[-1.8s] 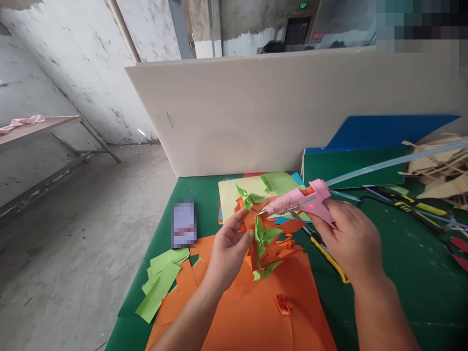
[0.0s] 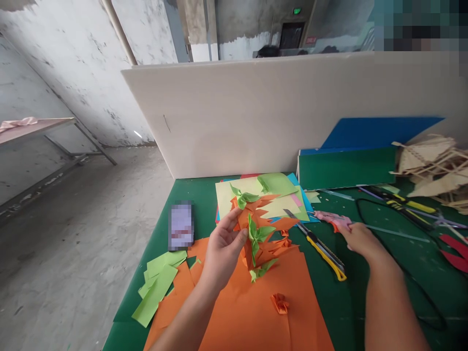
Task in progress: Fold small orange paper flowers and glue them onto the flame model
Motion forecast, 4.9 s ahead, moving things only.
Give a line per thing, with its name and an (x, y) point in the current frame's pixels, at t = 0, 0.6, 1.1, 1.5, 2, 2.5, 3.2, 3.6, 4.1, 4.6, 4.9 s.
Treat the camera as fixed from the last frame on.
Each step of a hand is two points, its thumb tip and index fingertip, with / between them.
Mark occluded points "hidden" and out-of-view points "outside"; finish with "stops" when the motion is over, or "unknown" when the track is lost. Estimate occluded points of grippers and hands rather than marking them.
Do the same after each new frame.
orange paper flame model with green leaves: (254, 232) (256, 232) (256, 233) (256, 233) (260, 237) stops
small orange paper flower: (284, 233) hidden hidden hidden (289, 219) (273, 232) (270, 238) hidden hidden hidden hidden
left hand: (249, 227)/(242, 209) (252, 228)/(245, 209) (252, 229)/(244, 209) (253, 230)/(245, 210) (261, 240)/(257, 217) (264, 244)/(268, 221) (272, 244)/(266, 233) (272, 241)/(264, 235) (273, 240)/(263, 238) (270, 241)/(262, 238) (269, 239)/(261, 237)

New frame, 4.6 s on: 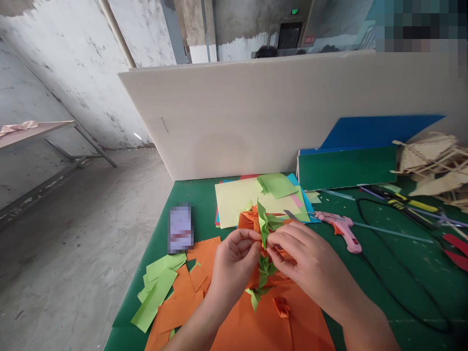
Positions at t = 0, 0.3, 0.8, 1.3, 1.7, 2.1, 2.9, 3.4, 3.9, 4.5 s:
orange paper flame model with green leaves: (260, 244) (260, 244) (260, 243) (259, 244) (262, 244) (259, 233) (255, 222) (252, 222) (257, 221) (262, 226)
small orange paper flower: hidden hidden hidden hidden (256, 231) (248, 215) (240, 197) (235, 195) (241, 194) (265, 206)
left hand: (269, 244)/(261, 241) (268, 242)/(260, 240) (267, 241)/(260, 241) (267, 241)/(260, 240) (252, 228)/(250, 225) (241, 229)/(235, 210) (262, 242)/(239, 201) (262, 237)/(258, 225) (263, 240)/(254, 210) (268, 255)/(256, 215)
right hand: (276, 243)/(272, 253) (274, 243)/(272, 251) (274, 244)/(272, 251) (272, 244)/(271, 252) (296, 233)/(291, 227) (291, 241)/(287, 218) (314, 206)/(316, 190) (331, 218)/(334, 224) (344, 225)/(354, 233) (288, 226)/(267, 210)

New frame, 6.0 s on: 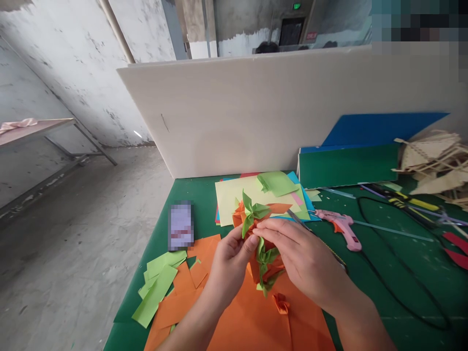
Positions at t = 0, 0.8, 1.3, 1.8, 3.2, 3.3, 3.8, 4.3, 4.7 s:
orange paper flame model with green leaves: (260, 239) (250, 227) (249, 218) (244, 216) (251, 226) stops
pink hot glue gun: (338, 223) (338, 223) (338, 223) (351, 192) (292, 202) (292, 202) (295, 201) (296, 202) (299, 205)
small orange paper flower: (254, 226) (239, 205) hidden hidden hidden hidden hidden hidden hidden
left hand: (260, 234)/(264, 221) (253, 234)/(246, 206) (247, 230)/(239, 205) (250, 231)/(236, 204) (260, 237)/(248, 220) (261, 238)/(250, 219) (259, 238)/(250, 216) (259, 238)/(250, 210) (258, 236)/(255, 218)
right hand: (279, 241)/(255, 230) (334, 209)/(325, 199) (335, 231)/(350, 237) (350, 212)/(353, 215) (299, 214)/(304, 204) (302, 213)/(305, 206) (301, 214)/(308, 206) (307, 213)/(310, 210) (307, 215)/(311, 208)

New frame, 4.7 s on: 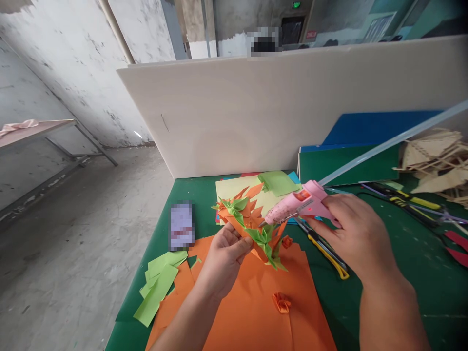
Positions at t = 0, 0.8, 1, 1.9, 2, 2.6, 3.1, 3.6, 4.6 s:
pink hot glue gun: (298, 204) (332, 218) (334, 225) (337, 227) stops
small orange paper flower: (273, 258) (273, 258) (273, 258) (276, 253) (278, 246) (272, 224) (259, 234) stops
left hand: (258, 235)/(255, 217) (252, 232)/(246, 212) (254, 232)/(247, 213) (253, 232)/(248, 214) (253, 233)/(248, 212) (269, 240)/(265, 222) (269, 243)/(265, 227) (266, 236)/(266, 226) (267, 238)/(268, 229)
right hand: (307, 214)/(311, 207) (336, 218)/(339, 228) (335, 222)/(342, 229) (275, 253)/(275, 254) (279, 249)/(278, 251) (279, 230)/(276, 229) (268, 235)/(262, 236) (266, 238)/(260, 238) (269, 240)/(261, 237)

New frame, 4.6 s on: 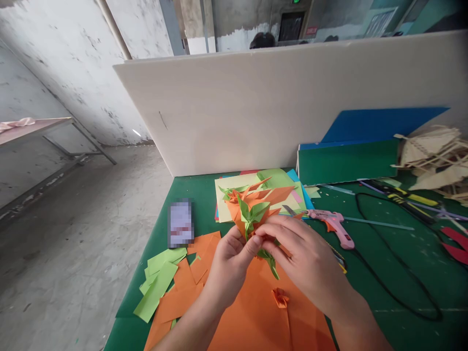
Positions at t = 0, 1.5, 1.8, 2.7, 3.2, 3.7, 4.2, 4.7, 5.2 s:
pink hot glue gun: (331, 221) (331, 221) (331, 221) (331, 221) (338, 207) (340, 201) (337, 185) (294, 198) (295, 197)
small orange paper flower: (258, 229) (239, 223) (236, 215) hidden hidden hidden hidden hidden hidden
left hand: (265, 234)/(266, 225) (238, 217)/(236, 224) (231, 213)/(238, 215) (257, 235)/(246, 201) (248, 226)/(240, 205) (248, 226)/(237, 205) (256, 230)/(243, 205) (260, 234)/(249, 203) (257, 235)/(245, 203)
right hand: (267, 236)/(258, 234) (289, 226)/(292, 193) (296, 220)/(287, 199) (292, 222)/(287, 223) unknown

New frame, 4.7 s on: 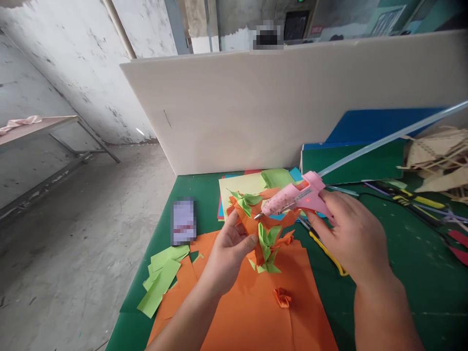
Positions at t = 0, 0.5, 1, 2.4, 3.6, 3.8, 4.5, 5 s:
orange paper flame model with green leaves: (259, 226) (257, 225) (257, 226) (246, 228) (249, 233) (248, 235) (247, 231) (252, 230)
pink hot glue gun: (298, 197) (300, 196) (306, 194) (302, 222) (294, 223) stops
small orange paper flower: (289, 238) (289, 238) (289, 238) (289, 238) (261, 237) (254, 237) stops
left hand: (264, 232)/(253, 202) (261, 233)/(249, 201) (262, 234)/(249, 201) (248, 234)/(236, 210) (253, 242)/(252, 227) (257, 246)/(255, 228) (257, 243)/(255, 232) (255, 238)/(257, 230)
right hand: (310, 209)/(309, 198) (309, 208)/(311, 196) (303, 210)/(317, 199) (309, 231)/(311, 230) (279, 244)/(273, 242) (270, 242)/(259, 241) (267, 246)/(258, 246) (264, 245)/(257, 245)

